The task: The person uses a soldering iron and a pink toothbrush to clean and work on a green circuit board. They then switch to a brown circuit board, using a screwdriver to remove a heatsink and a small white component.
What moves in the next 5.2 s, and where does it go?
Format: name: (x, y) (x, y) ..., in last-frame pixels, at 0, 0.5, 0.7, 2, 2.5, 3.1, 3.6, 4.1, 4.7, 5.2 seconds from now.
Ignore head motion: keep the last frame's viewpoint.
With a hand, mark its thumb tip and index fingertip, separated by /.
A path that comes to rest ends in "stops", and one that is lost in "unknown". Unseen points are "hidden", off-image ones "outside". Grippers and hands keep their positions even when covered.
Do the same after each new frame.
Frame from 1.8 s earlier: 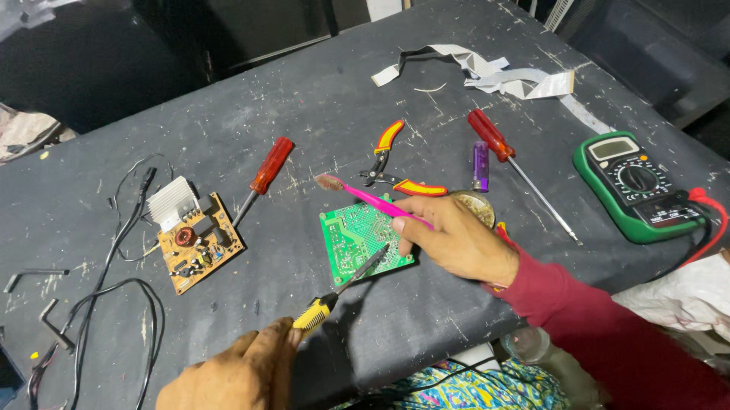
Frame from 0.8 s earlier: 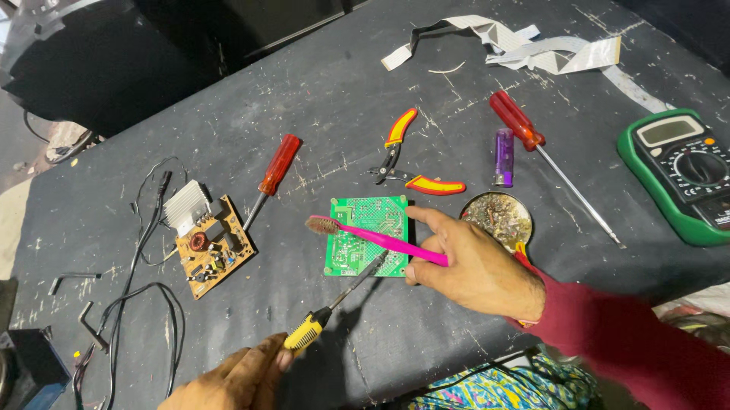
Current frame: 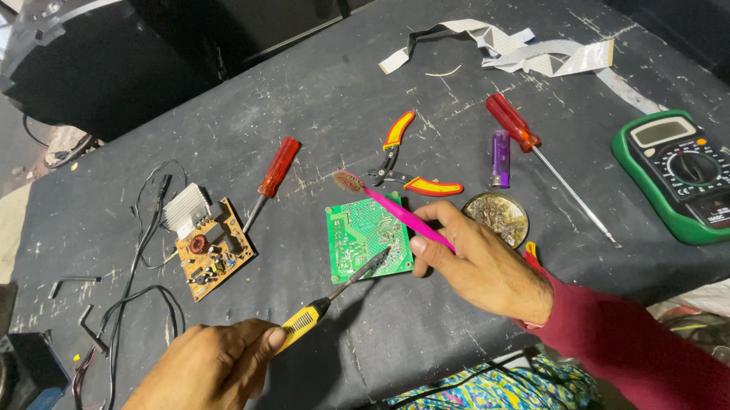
yellow soldering iron: (303, 321) (305, 318) (302, 317) (259, 273) (319, 201) (296, 193) (447, 279) (674, 315) (581, 291) (562, 295)
pink toothbrush: (399, 212) (403, 195) (410, 192) (446, 236) (507, 241) (550, 164) (559, 189) stops
green circuit board: (368, 238) (371, 240) (371, 240) (371, 240) (376, 244) (354, 262) (354, 262) (372, 249) (368, 252) (367, 253)
left hand: (278, 337)/(274, 355) (285, 331)/(283, 342) (283, 329)/(278, 333) (248, 299)/(263, 292) (342, 234)/(298, 203) (276, 224)/(298, 210) (447, 356)/(413, 284) (380, 298)/(309, 185) (370, 305)/(333, 212) (368, 310)/(331, 212)
right hand: (414, 242)/(412, 224) (424, 228)/(415, 221) (430, 228)/(417, 223) (482, 287)/(453, 248) (576, 309)/(520, 263) (567, 205)/(547, 177) (444, 306)/(437, 284) (672, 329)/(681, 275) (621, 303)/(584, 275) (591, 302)/(566, 273)

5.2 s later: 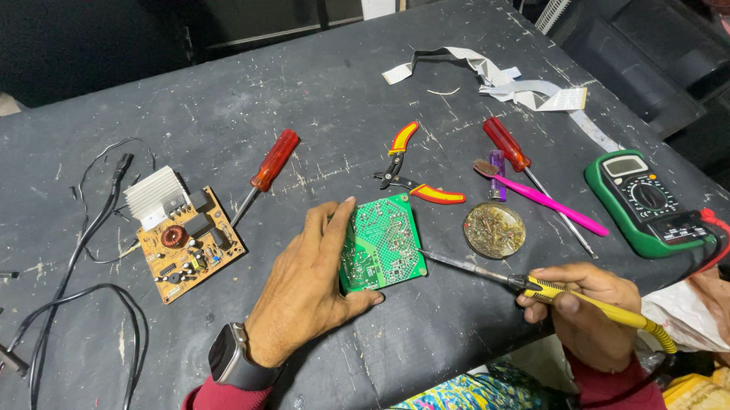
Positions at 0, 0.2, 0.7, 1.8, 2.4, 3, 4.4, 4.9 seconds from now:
yellow soldering iron: (542, 290) (542, 291) (540, 293) (547, 290) (474, 223) (456, 227) (450, 230) (456, 225)
green circuit board: (381, 243) (381, 243) (380, 242) (383, 243) (386, 257) (380, 269) (380, 269) (387, 261)
left hand: (377, 301)/(347, 199) (377, 300)/(345, 199) (375, 296)/(346, 198) (377, 296)/(352, 200) (393, 293)/(355, 208) (379, 295)/(340, 190) (378, 282)/(355, 208) (388, 286)/(359, 192)
right hand: (569, 295)/(543, 272) (568, 295)/(542, 272) (564, 297)/(543, 280) (573, 291)/(549, 271) (445, 260)/(455, 203) (422, 267)/(442, 206) (410, 284)/(436, 218) (422, 266)/(442, 209)

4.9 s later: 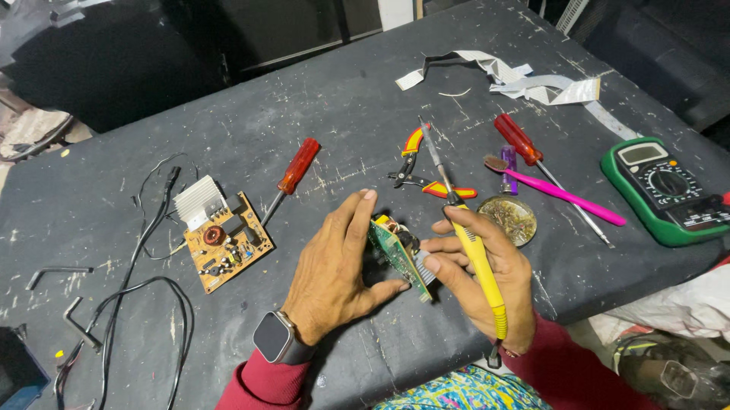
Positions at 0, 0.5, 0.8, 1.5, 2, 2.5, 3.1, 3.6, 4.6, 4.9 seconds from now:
yellow soldering iron: (463, 223) (476, 217) (484, 214) (482, 216) (502, 220) (576, 198) (576, 260) (548, 256) (551, 240) (551, 241)
green circuit board: (398, 257) (420, 265) (412, 248) (408, 247) (402, 256) (402, 259) (402, 256) stops
left hand: (400, 281)/(369, 193) (405, 275)/(381, 195) (388, 256)/(375, 205) (386, 253)/(368, 194) (383, 253)/(364, 206) (372, 250)/(343, 208) (393, 303)/(358, 205) (394, 305)/(355, 203) stops
right hand: (432, 262)/(449, 208) (448, 239)/(464, 191) (461, 236)/(478, 191) (451, 244)/(472, 194) (471, 247)/(493, 198) (558, 203)/(565, 166) (597, 244)/(571, 248) (558, 234)/(541, 248) (553, 221)/(538, 227) (553, 220)/(544, 235)

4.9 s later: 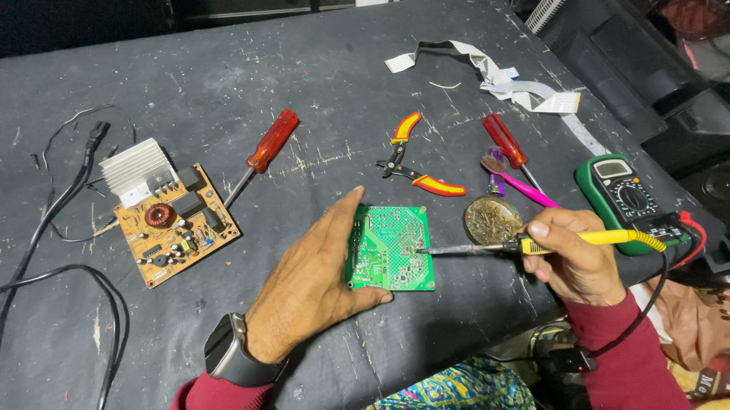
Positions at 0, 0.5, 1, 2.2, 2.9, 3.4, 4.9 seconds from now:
yellow soldering iron: (535, 245) (535, 245) (531, 250) (521, 235) (522, 240) (509, 243) (510, 249)
pink toothbrush: (542, 198) (542, 198) (542, 198) (542, 198) (553, 194) (582, 83) (226, 301)
left hand: (387, 301)/(353, 187) (387, 301)/(354, 186) (385, 304)/(348, 178) (388, 307)/(339, 180) (551, 175)/(549, 165) (560, 105)/(568, 73) (197, 336)/(193, 329)
right hand: (539, 225)/(528, 239) (538, 227)/(527, 241) (534, 231)/(520, 235) (531, 206)/(519, 227) (526, 222)/(525, 246) (513, 221)/(509, 244) (513, 227)/(510, 249)

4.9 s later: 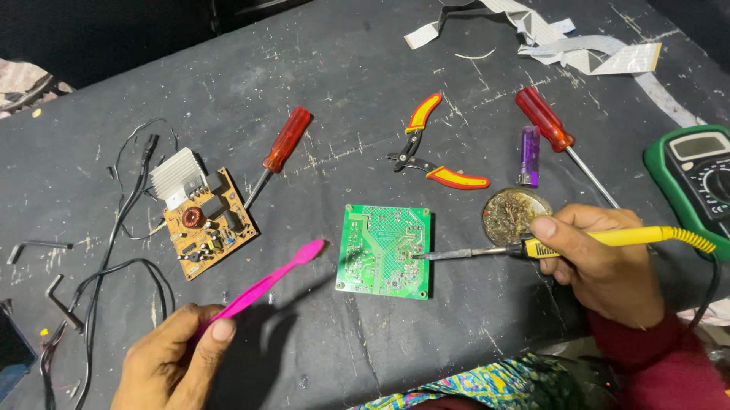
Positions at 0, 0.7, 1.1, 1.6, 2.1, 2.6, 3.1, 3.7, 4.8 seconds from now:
yellow soldering iron: (541, 248) (538, 248) (540, 245) (553, 219) (550, 243) (550, 248) (548, 253) (541, 251) (541, 252)
pink toothbrush: (253, 294) (272, 284) (284, 297) (307, 302) (312, 301) (314, 303) (315, 301) (308, 301) (315, 295)
left hand: (224, 327)/(225, 319) (235, 325)/(239, 298) (251, 329)/(252, 303) (270, 334)/(272, 307) (276, 334)/(280, 303) (278, 337)/(281, 306) (279, 339)/(285, 305) (267, 335)/(270, 305) (268, 324)/(284, 294)
right hand: (544, 223)/(542, 248) (543, 225)/(539, 247) (555, 220)/(539, 235) (568, 232)/(553, 207) (567, 222)/(554, 238) (559, 227)/(552, 242) (552, 235)/(545, 247) (546, 232)/(541, 246) (545, 234)/(542, 251)

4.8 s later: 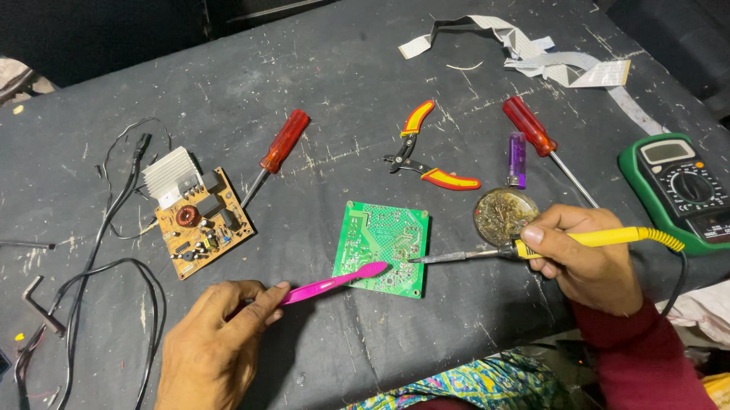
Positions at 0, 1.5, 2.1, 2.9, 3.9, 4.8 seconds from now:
yellow soldering iron: (530, 247) (604, 235) (537, 254) (538, 253) (568, 254) (541, 248)
pink toothbrush: (315, 289) (353, 240) (313, 244) (321, 268) (338, 231) (335, 231)
left hand: (268, 318)/(285, 286) (297, 278)/(325, 237) (269, 279)/(279, 245) (283, 296)/(297, 265) (288, 260)/(313, 229) (293, 268)/(304, 232)
right hand: (535, 230)/(531, 246) (631, 223)/(611, 233) (547, 234)/(540, 251) (546, 233)/(539, 247) (592, 234)/(576, 249) (549, 229)/(546, 244)

